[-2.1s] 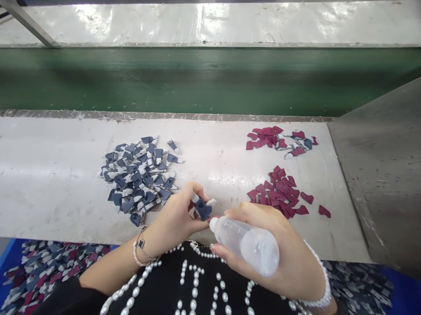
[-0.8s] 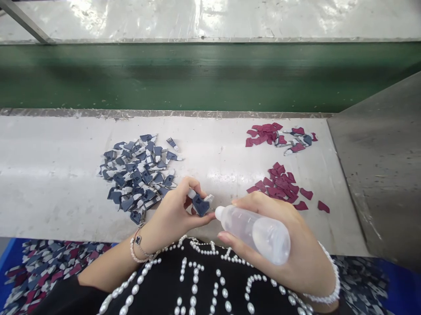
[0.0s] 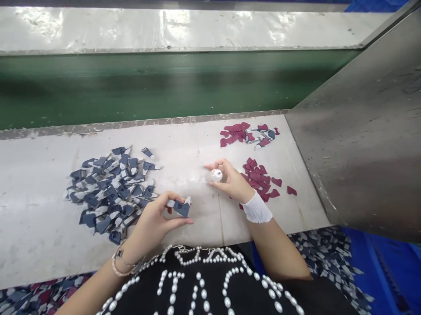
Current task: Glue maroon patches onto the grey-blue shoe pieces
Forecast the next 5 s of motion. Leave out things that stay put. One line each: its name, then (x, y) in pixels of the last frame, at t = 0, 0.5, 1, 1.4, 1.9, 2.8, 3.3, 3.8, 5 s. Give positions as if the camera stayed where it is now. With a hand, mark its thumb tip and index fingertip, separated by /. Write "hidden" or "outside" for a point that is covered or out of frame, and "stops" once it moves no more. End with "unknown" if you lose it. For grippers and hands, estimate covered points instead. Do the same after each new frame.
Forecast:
grey-blue shoe piece: (181, 207) (189, 209) (182, 204) (185, 203) (191, 207) (194, 218) (194, 221) (193, 218) (187, 223)
maroon patch: hidden (232, 188) (230, 184) (225, 194) (196, 213) (197, 223) (196, 226) (193, 222) hidden
left hand: (191, 217)/(181, 205) (194, 216)/(188, 206) (186, 209)/(180, 202) (191, 207)/(183, 199) (195, 212)/(190, 207) (200, 228)/(194, 220) (200, 231)/(197, 223) (194, 225)/(189, 216) (194, 226)/(183, 227)
right hand: (211, 182)/(213, 168) (231, 190)/(232, 187) (232, 186)/(232, 189) (228, 195)/(227, 200) (198, 209)/(205, 213) (200, 214)/(200, 217) (202, 214)/(204, 224) (202, 221)/(196, 218) (193, 227)/(191, 234)

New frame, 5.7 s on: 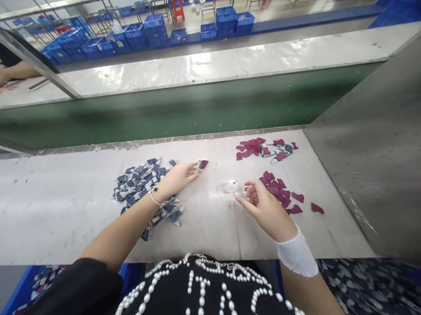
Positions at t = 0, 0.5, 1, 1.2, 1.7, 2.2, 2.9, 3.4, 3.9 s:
clear plastic glue bottle: (231, 186) (234, 188) (242, 213) (240, 208) (242, 212) (242, 217) (238, 220) (226, 225) (224, 225)
grey-blue shoe piece: (174, 172) (175, 171) (198, 212) (190, 216) (201, 210) (202, 210) (202, 218) stops
left hand: (196, 174)/(198, 165) (180, 175)/(179, 173) (199, 212)/(198, 200) (199, 213)/(199, 208) (199, 215)/(206, 204) (204, 212)/(203, 195) (215, 228)/(200, 205) (211, 228)/(202, 210) (211, 231)/(203, 211)
right hand: (239, 196)/(243, 188) (231, 190)/(230, 179) (236, 231)/(230, 209) (236, 224)/(235, 209) (233, 227)/(229, 208) (230, 234)/(224, 210) (227, 231)/(226, 212) (209, 231)/(217, 222) (207, 233)/(214, 223)

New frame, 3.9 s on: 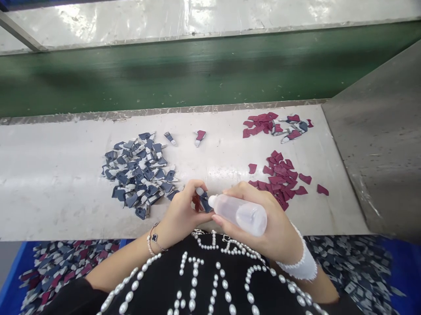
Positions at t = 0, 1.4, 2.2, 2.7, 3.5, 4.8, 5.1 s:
clear plastic glue bottle: (239, 213) (239, 221) (244, 219) (245, 227) (251, 221) (229, 168) (229, 168)
grey-blue shoe piece: (204, 200) (204, 198) (205, 200) (205, 199) (204, 201) (202, 192) (211, 195)
left hand: (214, 212)/(205, 193) (212, 212)/(207, 194) (210, 212)/(206, 195) (210, 208)/(203, 193) (216, 211)/(203, 195) (205, 199)/(199, 191) (214, 201)/(208, 193)
right hand: (215, 219)/(223, 208) (215, 227)/(222, 216) (219, 225)/(224, 213) (220, 233)/(228, 224) (225, 222)/(231, 214) (254, 185)/(256, 185) (244, 185)/(247, 184)

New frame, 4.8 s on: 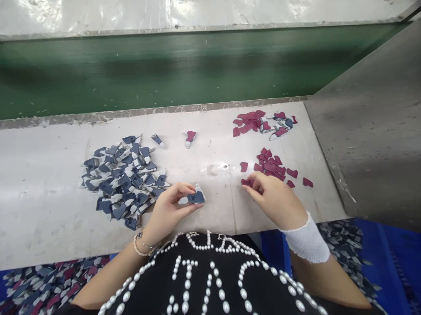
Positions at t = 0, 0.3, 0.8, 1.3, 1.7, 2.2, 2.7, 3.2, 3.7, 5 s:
grey-blue shoe piece: (195, 197) (205, 198) (208, 195) (211, 197) (209, 198) (211, 205) (210, 208) (211, 212) (210, 210) (202, 197)
maroon patch: (247, 182) (240, 187) (222, 200) (215, 201) (211, 202) (213, 210) (212, 213) (212, 218) (211, 216) (201, 201)
left hand: (199, 203)/(192, 196) (209, 205)/(202, 197) (212, 200)/(205, 195) (218, 205)/(212, 200) (215, 208)/(208, 203) (215, 218)/(209, 210) (214, 219)/(211, 212) (212, 226)/(209, 218) (211, 221)/(207, 214) (206, 204)/(198, 200)
right hand: (246, 184)/(248, 183) (236, 184)/(240, 183) (226, 204)/(225, 196) (218, 199)/(226, 201) (215, 199)/(221, 195) (217, 203)/(212, 202) (216, 203)/(212, 207) (222, 212)/(213, 211) (219, 213)/(211, 208) (211, 205)/(200, 196)

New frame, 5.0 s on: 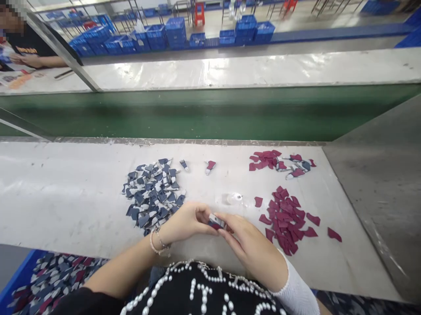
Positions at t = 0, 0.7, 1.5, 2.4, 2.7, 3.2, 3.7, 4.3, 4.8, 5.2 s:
clear plastic glue bottle: (234, 199) (240, 195) (253, 227) (251, 240) (251, 242) (251, 245) (247, 250) (250, 256) (254, 260) (255, 264)
grey-blue shoe piece: (216, 221) (225, 171) stops
grey-blue shoe piece: (184, 164) (187, 161) (208, 204) (213, 219) (215, 221) (216, 223) (216, 223) (217, 224) stops
left hand: (219, 229)/(212, 223) (194, 163)/(191, 162) (203, 194)/(208, 195) (221, 232)/(218, 211) (225, 238)/(221, 213) (226, 238)/(221, 217) (224, 240)/(222, 219) (217, 240)/(220, 219) stops
right hand: (224, 230)/(215, 220) (235, 200)/(231, 191) (245, 236)/(240, 217) (239, 245)/(235, 223) (228, 242)/(236, 231) (228, 242)/(232, 231) (226, 248)/(232, 237) (228, 253)/(234, 246) (230, 260)/(241, 256) (234, 262)/(245, 261)

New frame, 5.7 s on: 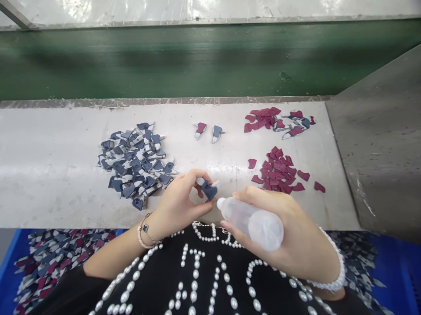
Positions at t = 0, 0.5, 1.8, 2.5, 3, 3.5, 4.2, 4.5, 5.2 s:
clear plastic glue bottle: (252, 222) (258, 224) (226, 169) stops
grey-blue shoe piece: (209, 189) (210, 192) (204, 186) (209, 188) (211, 190) (214, 188) (216, 192) (216, 197) (218, 199)
maroon patch: (252, 163) (252, 163) (252, 162) (254, 167) (254, 168) (221, 195) (219, 195) (219, 203) (218, 206)
left hand: (210, 200)/(211, 183) (211, 203)/(212, 187) (207, 192)/(205, 185) (215, 194)/(208, 188) (216, 196)/(209, 190) (217, 193)/(213, 190) (222, 204)/(215, 196) (221, 212)/(217, 201) (222, 212)/(219, 204)
right hand: (228, 219)/(241, 221) (229, 221)/(244, 223) (245, 160)/(247, 158) (247, 165)/(247, 160) (248, 169)/(251, 170) (224, 194)/(226, 196) (224, 189)/(223, 188) (223, 196)/(222, 201) (226, 196)/(224, 205)

